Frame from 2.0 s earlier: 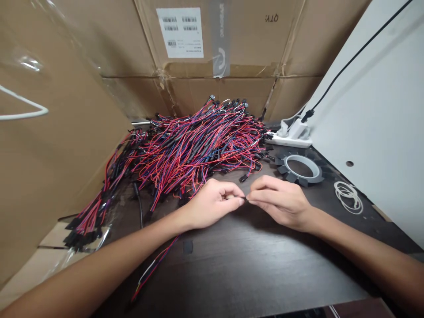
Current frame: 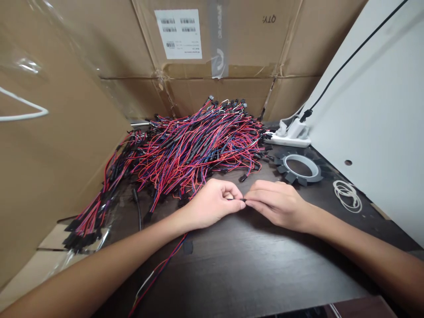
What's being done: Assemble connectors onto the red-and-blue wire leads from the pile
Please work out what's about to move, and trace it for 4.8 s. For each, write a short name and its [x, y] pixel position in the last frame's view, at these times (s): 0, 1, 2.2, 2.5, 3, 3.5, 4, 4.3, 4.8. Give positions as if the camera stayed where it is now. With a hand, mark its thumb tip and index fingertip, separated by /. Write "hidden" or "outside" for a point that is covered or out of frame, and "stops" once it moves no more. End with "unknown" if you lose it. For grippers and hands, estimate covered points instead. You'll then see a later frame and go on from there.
red-and-blue wire lead with black connectors: [222, 203] [229, 206] [216, 219] [214, 220] [218, 222] [218, 221] [220, 221] [224, 218] [232, 212]
left hand: [247, 208]/[241, 207] [243, 206]/[237, 212] [249, 211]/[247, 215] [247, 209]/[243, 214] [253, 210]/[242, 217] [249, 208]/[243, 212] stops
right hand: [249, 201]/[245, 204] [253, 203]/[254, 207] [256, 207]/[248, 213] [254, 202]/[246, 207] [251, 203]/[243, 205] [257, 191]/[252, 195] [250, 202]/[242, 208] [250, 205]/[246, 207] [253, 199]/[253, 204]

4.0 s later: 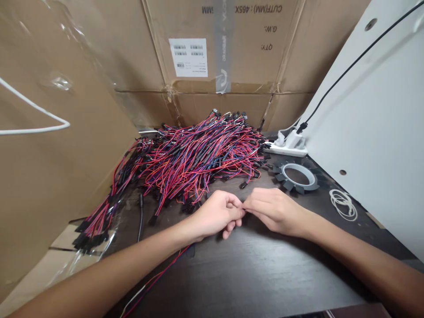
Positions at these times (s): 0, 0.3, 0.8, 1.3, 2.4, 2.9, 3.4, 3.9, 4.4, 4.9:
red-and-blue wire lead with black connectors: [222, 225] [226, 223] [234, 217] [234, 217] [242, 213] [241, 209] [241, 212] [242, 204] [236, 210] [247, 205]
left hand: [247, 212]/[245, 217] [246, 212]/[245, 215] [248, 212]/[244, 216] [248, 211]/[245, 216] [235, 218]/[241, 220] [233, 215]/[237, 217] [230, 224]/[235, 222] [236, 209]/[239, 208] [233, 206]/[238, 210] [244, 205]/[247, 209]
right hand: [250, 208]/[243, 213] [251, 210]/[247, 213] [253, 204]/[253, 210] [251, 207]/[248, 211] [250, 209]/[248, 216] [261, 201]/[260, 207] [265, 200]/[264, 206] [265, 200]/[258, 202] [260, 203]/[255, 210] [264, 200]/[260, 205]

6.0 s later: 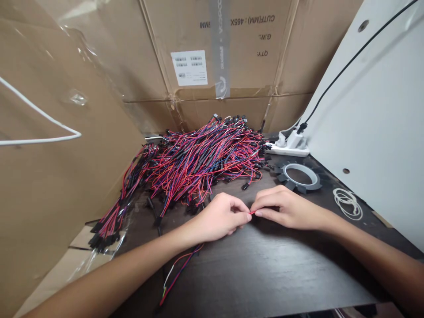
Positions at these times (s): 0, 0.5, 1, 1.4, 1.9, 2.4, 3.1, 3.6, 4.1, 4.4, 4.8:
right hand: [255, 212]/[252, 218] [255, 213]/[250, 220] [253, 214]/[249, 220] [253, 214]/[250, 220] [252, 214]/[250, 221] [253, 214]/[251, 219] [253, 212]/[249, 218] [253, 215]/[250, 222] [261, 209]/[258, 217] [265, 206]/[260, 212] [263, 208]/[257, 212]

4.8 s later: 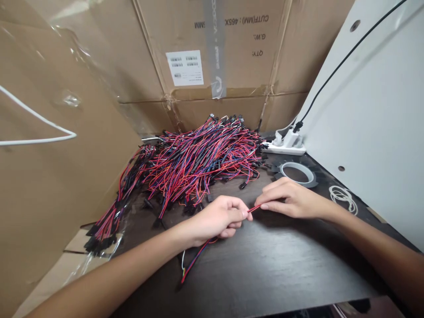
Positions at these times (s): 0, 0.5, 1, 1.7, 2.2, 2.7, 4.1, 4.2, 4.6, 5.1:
red-and-blue wire lead with black connectors: [253, 209] [252, 210] [250, 213] [251, 214] [250, 206] [255, 200] [253, 204] [253, 205] [254, 212] [253, 214]
left hand: [252, 214]/[251, 221] [253, 216]/[249, 230] [251, 218]/[252, 228] [247, 215]/[247, 228] [243, 209]/[245, 218] [246, 208]/[244, 219] [242, 208]/[242, 218] [243, 211]/[243, 220] [253, 216]/[251, 229] [254, 219]/[254, 226]
right hand: [260, 207]/[255, 211] [259, 208]/[255, 214] [257, 209]/[254, 217] [254, 212]/[252, 221] [259, 205]/[259, 209] [270, 196]/[271, 200] [268, 198]/[263, 201] [267, 199]/[262, 204] [260, 209]/[255, 215] [258, 211]/[254, 219]

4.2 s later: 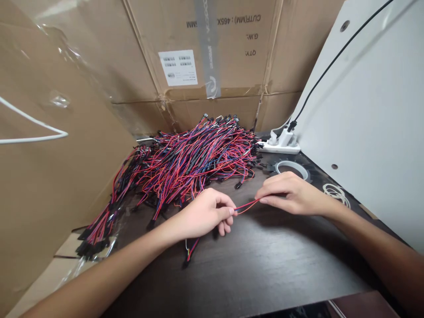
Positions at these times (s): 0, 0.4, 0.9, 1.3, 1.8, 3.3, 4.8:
red-and-blue wire lead with black connectors: [247, 206] [248, 212] [247, 214] [246, 216] [245, 216] [232, 227] [227, 226]
left hand: [237, 212]/[237, 220] [247, 216]/[245, 230] [248, 220]/[248, 227] [249, 220]/[247, 229] [246, 220]/[250, 227] [227, 231]/[225, 241] [220, 227]/[231, 232]
right hand: [261, 199]/[256, 204] [253, 209]/[249, 216] [252, 211]/[248, 219] [252, 215]/[246, 222] [249, 215]/[246, 222] [242, 226]/[240, 233] [235, 227]/[230, 228]

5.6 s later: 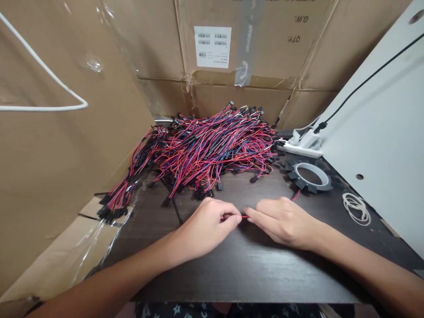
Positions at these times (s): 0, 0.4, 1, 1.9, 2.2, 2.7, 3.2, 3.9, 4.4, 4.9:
red-and-blue wire lead with black connectors: [244, 217] [244, 218] [244, 222] [241, 218] [241, 219] [243, 219] [242, 223] [242, 226] [240, 224] [242, 214]
left hand: [239, 217]/[243, 227] [242, 220]/[241, 228] [241, 224]/[247, 234] [231, 218]/[229, 227] [232, 220]/[242, 222] [237, 221]/[241, 225] [236, 221]/[238, 228] [238, 228]/[233, 231] [231, 226]/[227, 230] [230, 214]/[228, 220]
right hand: [254, 219]/[250, 218] [253, 218]/[252, 221] [245, 223]/[246, 234] [247, 219]/[249, 228] [247, 218]/[247, 228] [246, 217]/[246, 227] [245, 221]/[243, 231] [248, 226]/[243, 233] [248, 224]/[248, 233] [253, 214]/[251, 221]

